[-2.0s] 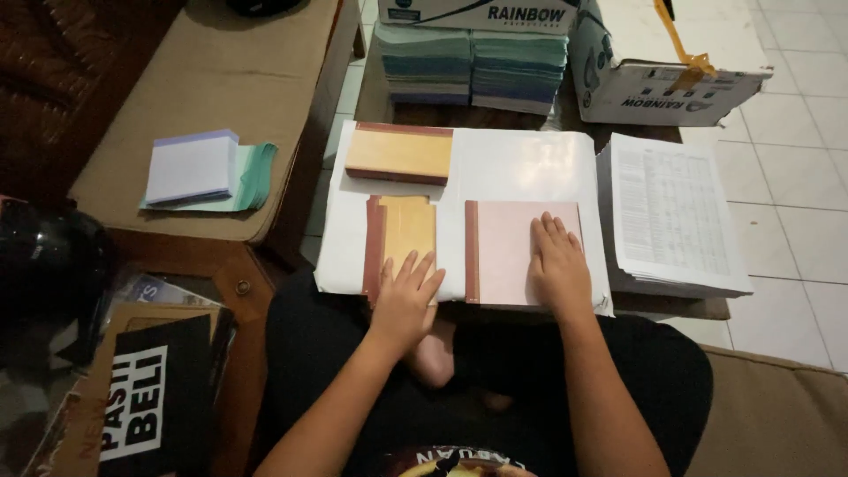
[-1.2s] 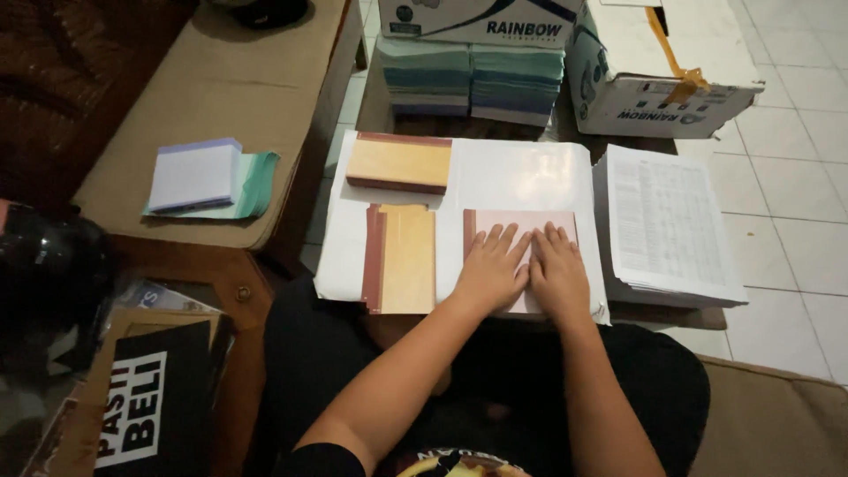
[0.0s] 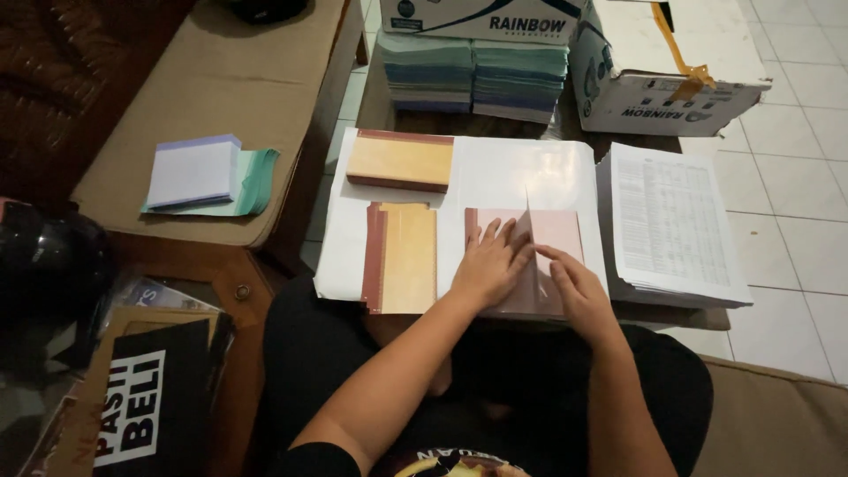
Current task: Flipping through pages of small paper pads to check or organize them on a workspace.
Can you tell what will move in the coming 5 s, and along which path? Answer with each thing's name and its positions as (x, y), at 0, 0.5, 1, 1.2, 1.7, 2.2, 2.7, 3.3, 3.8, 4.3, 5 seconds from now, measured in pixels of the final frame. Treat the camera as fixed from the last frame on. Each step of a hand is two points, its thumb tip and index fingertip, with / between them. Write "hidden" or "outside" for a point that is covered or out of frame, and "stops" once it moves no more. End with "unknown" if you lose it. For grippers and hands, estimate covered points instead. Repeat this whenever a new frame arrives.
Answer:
pink and yellow paper sheet with maroon edge: (517, 260) (519, 254) (504, 257) (504, 260) (500, 259) (499, 261) (500, 259) (501, 260) (500, 260) (503, 258) (493, 284)
left hand: (534, 249)/(530, 239) (522, 244)/(521, 249) (521, 250)/(483, 197) (513, 256)/(505, 209) (515, 257)/(517, 223) (518, 238)/(526, 211) (520, 231)/(526, 212) (524, 229)/(530, 213) (522, 231)/(530, 212) (532, 224)/(520, 200) (526, 343)/(532, 278)
right hand: (555, 260)/(536, 249) (581, 253)/(574, 236) (520, 276)/(518, 246) (520, 279)/(518, 247) (517, 255)/(516, 223) (522, 270)/(523, 241) (531, 285)/(524, 250) (530, 257)/(524, 225) (536, 285)/(528, 247) (535, 289)/(536, 255) (539, 285)/(537, 255)

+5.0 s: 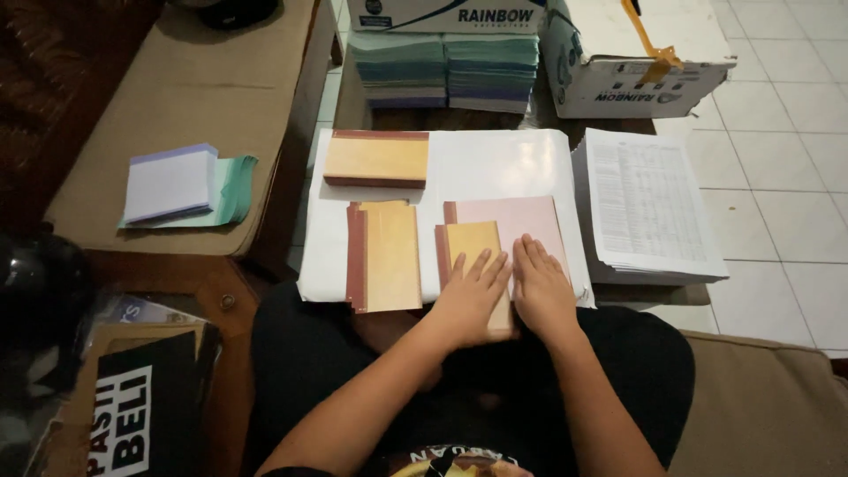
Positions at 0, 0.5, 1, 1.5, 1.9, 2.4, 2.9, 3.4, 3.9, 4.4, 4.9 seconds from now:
pink and yellow paper sheet with maroon edge: (474, 276) (400, 239) (384, 251) stops
pink and yellow paper sheet with maroon edge: (517, 236) (517, 236) (517, 236) (517, 236) (517, 236) (507, 246) (507, 247) (509, 243) (503, 245) (482, 246) (474, 249)
left hand: (509, 331)/(512, 267) (424, 280)/(440, 252) (453, 281)/(440, 248) (508, 257)/(507, 225) (513, 259)/(498, 223) (519, 272)/(501, 233) (511, 264)/(501, 233) (501, 251)/(496, 220) (504, 253)/(496, 220) (468, 225)/(469, 207) (490, 249)/(497, 219)
right hand: (519, 273)/(516, 244) (502, 258)/(513, 233) (502, 259)/(513, 234) (511, 259)/(515, 237) (557, 256)/(576, 238) (567, 246)/(568, 253) (572, 245)/(572, 253) (551, 258)/(568, 244) (546, 250)/(549, 231) (521, 270)/(510, 252) (515, 242)/(500, 214)

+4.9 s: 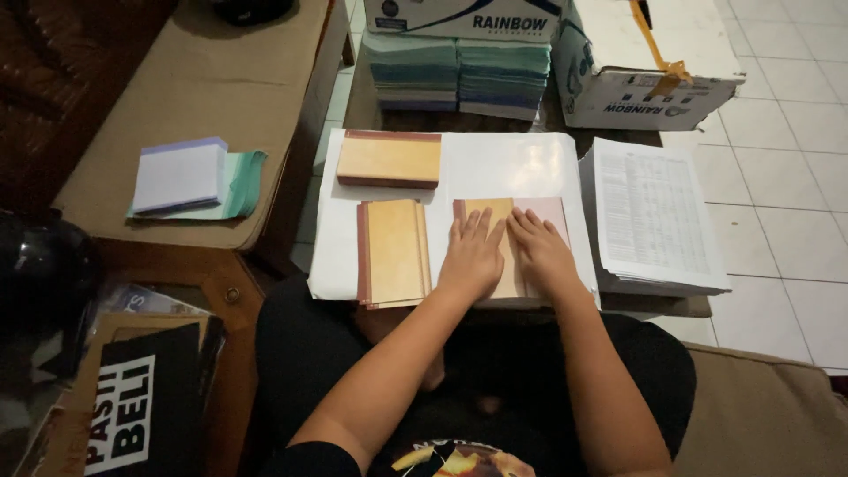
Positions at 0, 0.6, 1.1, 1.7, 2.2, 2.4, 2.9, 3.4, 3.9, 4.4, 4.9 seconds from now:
pink and yellow paper sheet with maroon edge: (485, 248) (485, 248) (480, 248) (484, 250) (483, 249) (483, 249) (484, 250) (481, 244) (447, 246) (400, 252) (397, 256)
left hand: (496, 251)/(504, 222) (495, 253)/(503, 224) (502, 245)/(504, 226) (506, 227)/(514, 200) (501, 223)/(505, 199) (502, 225)/(506, 198) (510, 225)/(513, 201) (510, 273)/(513, 239) (460, 290)/(485, 256) (457, 306)/(438, 269) (515, 257)/(512, 228)
right hand: (521, 246)/(507, 217) (523, 266)/(538, 241) (513, 269)/(524, 243) (512, 277)/(511, 247) (513, 255)/(505, 222) (513, 262)/(506, 230) (514, 263)/(514, 231) (514, 252)/(516, 229) (516, 252)/(514, 235) (510, 254)/(514, 236) (517, 265)/(514, 237)

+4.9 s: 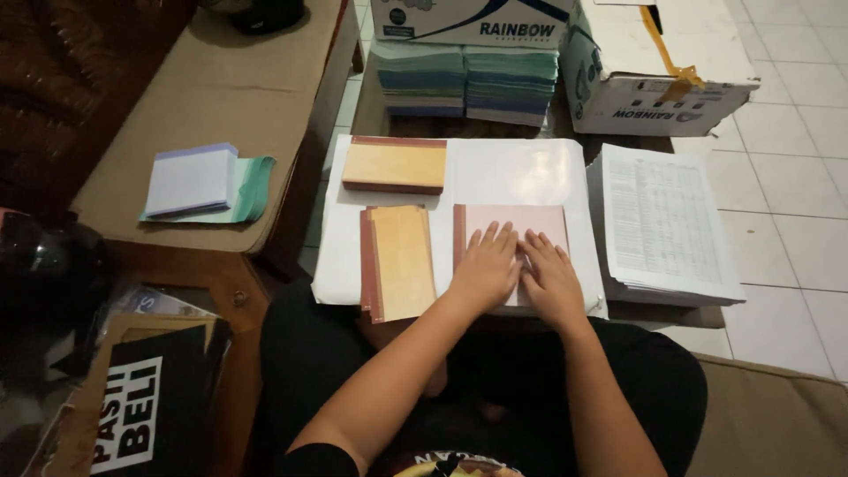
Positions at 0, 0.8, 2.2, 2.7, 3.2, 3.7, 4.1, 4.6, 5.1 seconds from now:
pink and yellow paper sheet with maroon edge: (511, 252) (511, 256) (495, 250) (486, 254) stops
left hand: (519, 265)/(517, 235) (519, 262)/(516, 234) (494, 226)/(489, 205) (502, 253)/(511, 227) (512, 241)/(518, 218) (507, 234)/(513, 206) (498, 233)/(512, 208) (498, 232)/(512, 207) (517, 234)/(523, 211)
right hand: (522, 273)/(518, 244) (551, 264)/(571, 253) (512, 278)/(508, 246) (520, 267)/(510, 235) (521, 276)/(515, 241) (524, 281)/(517, 246) (523, 284)/(515, 249) (518, 256)/(509, 222) (522, 290)/(516, 254)

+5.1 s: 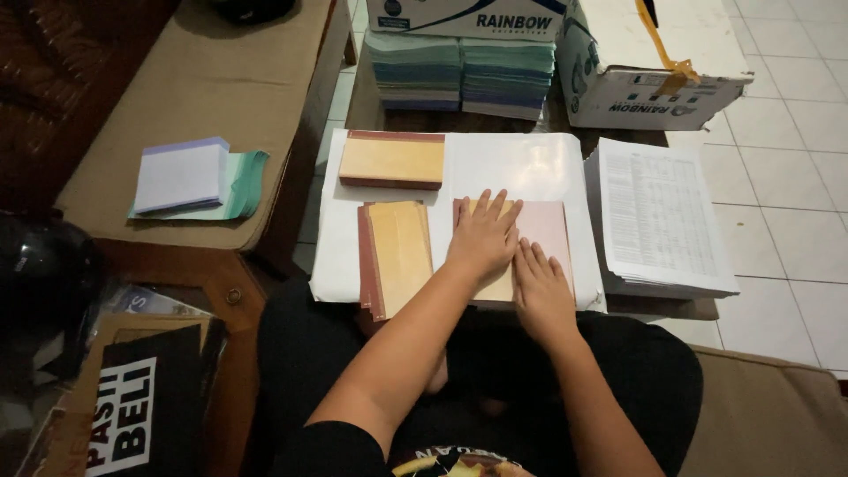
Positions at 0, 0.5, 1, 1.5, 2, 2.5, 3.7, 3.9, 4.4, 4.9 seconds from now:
pink and yellow paper sheet with maroon edge: (485, 250) (489, 251) (486, 258) (415, 245) (399, 252) stops
pink and yellow paper sheet with maroon edge: (542, 231) (542, 231) (542, 231) (542, 231) (542, 231) (542, 231) (503, 250) (502, 250) (514, 246) (500, 245)
left hand: (516, 229)/(522, 206) (518, 217)/(516, 193) (502, 326)/(520, 278) (458, 287)/(464, 257) (479, 272)/(481, 236) (516, 255)/(516, 225) (521, 235)/(516, 232) (521, 234)/(516, 231) (514, 239)/(512, 234) (492, 245)/(484, 197)
right hand: (520, 285)/(514, 249) (524, 279)/(519, 248) (524, 253)/(523, 226) (518, 250)/(525, 227) (519, 250)/(526, 227) (520, 251)/(526, 228) (538, 255)/(519, 239) (534, 258)/(516, 240) (580, 249)/(578, 231) (517, 263)/(508, 236)

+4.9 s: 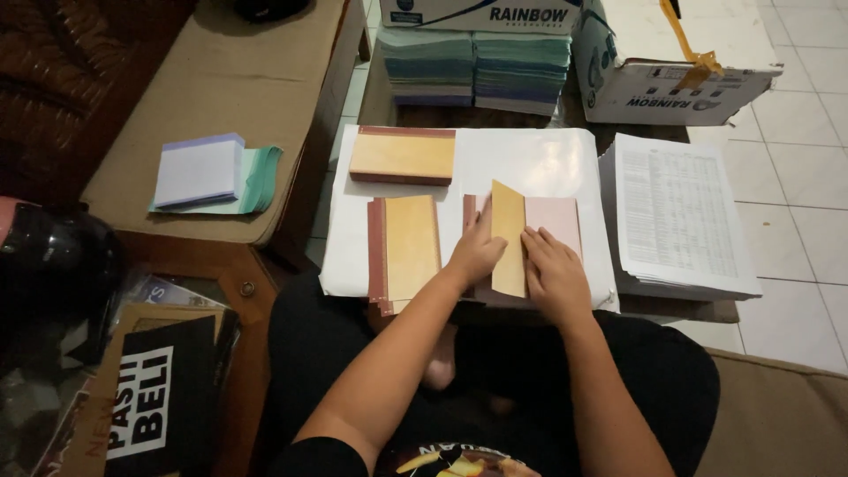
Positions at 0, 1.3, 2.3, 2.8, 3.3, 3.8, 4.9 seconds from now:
pink and yellow paper sheet with maroon edge: (505, 242) (493, 247) (492, 247) (485, 249) (485, 250) (490, 248) (491, 247)
left hand: (503, 242)/(495, 193) (513, 227)/(513, 197) (536, 227)/(515, 197) (520, 221)/(525, 201) (505, 222)/(509, 196) (513, 223)/(525, 203) (521, 325)/(531, 264)
right hand: (527, 261)/(519, 234) (530, 282)/(519, 248) (523, 236)/(515, 202) (527, 272)/(524, 236) (525, 253)/(514, 216) (528, 272)/(524, 236) (549, 241)/(539, 232)

